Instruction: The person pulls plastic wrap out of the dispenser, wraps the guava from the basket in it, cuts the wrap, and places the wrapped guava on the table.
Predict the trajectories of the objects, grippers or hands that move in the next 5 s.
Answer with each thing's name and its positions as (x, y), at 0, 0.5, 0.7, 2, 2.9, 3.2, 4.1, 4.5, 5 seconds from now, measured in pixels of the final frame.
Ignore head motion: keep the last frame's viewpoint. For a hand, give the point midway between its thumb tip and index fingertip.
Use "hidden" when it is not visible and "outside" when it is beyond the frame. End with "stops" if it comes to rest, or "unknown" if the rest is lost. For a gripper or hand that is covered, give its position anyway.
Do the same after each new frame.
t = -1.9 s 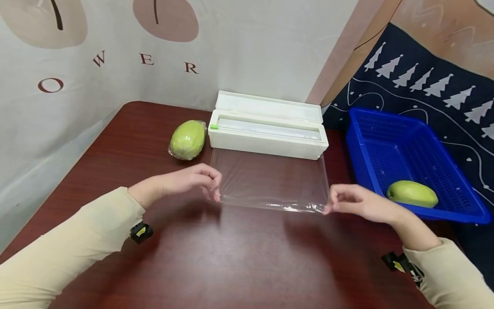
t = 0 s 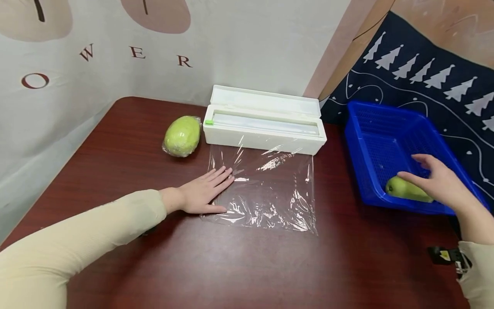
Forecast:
green guava: (409, 190) (409, 186) (403, 182) (411, 149) (309, 148) (275, 163) (264, 179) stops
right hand: (402, 164) (412, 188) (405, 182) (408, 143) (304, 142) (269, 158) (259, 175) (259, 179) (266, 176)

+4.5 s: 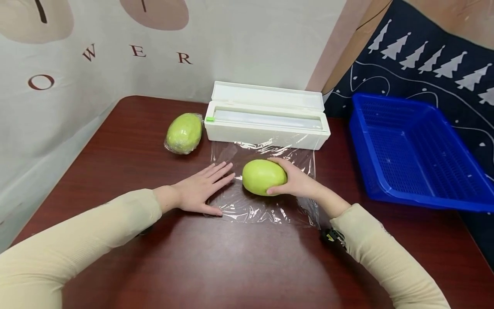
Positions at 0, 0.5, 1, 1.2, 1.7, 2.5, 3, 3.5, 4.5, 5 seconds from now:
green guava: (265, 178) (266, 179) (267, 179) (267, 179) (267, 179) (267, 179) (267, 179) (267, 179) (269, 159) (269, 156)
clear plastic wrap sheet: (263, 184) (263, 184) (263, 184) (263, 183) (263, 183) (262, 182) (263, 182) (264, 177) (267, 160) (266, 157)
left hand: (222, 195) (217, 198) (199, 220) (199, 218) (197, 214) (194, 213) (194, 213) (194, 199) (200, 145) (203, 136)
right hand: (261, 175) (268, 172) (302, 225) (306, 231) (309, 230) (309, 225) (312, 222) (319, 210) (318, 159) (313, 152)

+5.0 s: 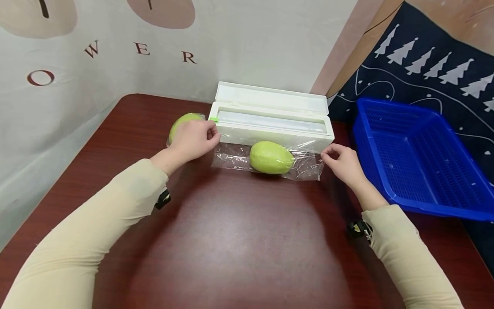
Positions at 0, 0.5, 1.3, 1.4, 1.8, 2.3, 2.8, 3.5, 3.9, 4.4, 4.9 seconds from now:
left hand: (207, 136) (205, 137) (201, 134) (204, 133) (252, 149) (264, 157) (263, 158) (264, 155) (263, 154) (263, 151) (261, 141)
right hand: (317, 155) (272, 173) (282, 160) (282, 159) (282, 159) (280, 154) (275, 162) (279, 160) (278, 159) (266, 163) (267, 163)

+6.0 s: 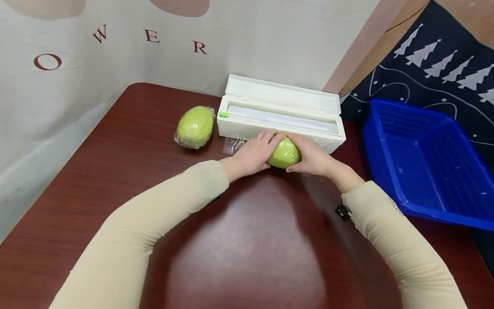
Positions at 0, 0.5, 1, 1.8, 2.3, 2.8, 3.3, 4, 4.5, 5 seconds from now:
right hand: (277, 153) (281, 153) (285, 153) (289, 149) stops

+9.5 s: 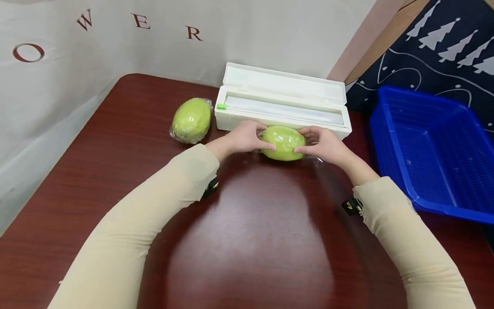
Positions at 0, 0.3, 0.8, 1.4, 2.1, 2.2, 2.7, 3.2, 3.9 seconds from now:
clear plastic wrap sheet: (281, 143) (280, 143) (273, 144) (272, 146) (260, 146) stops
left hand: (266, 141) (263, 139) (239, 113) (219, 107) stops
right hand: (290, 142) (286, 143) (285, 148) (280, 146) (232, 108) (226, 107) (216, 108) (216, 109) (221, 111)

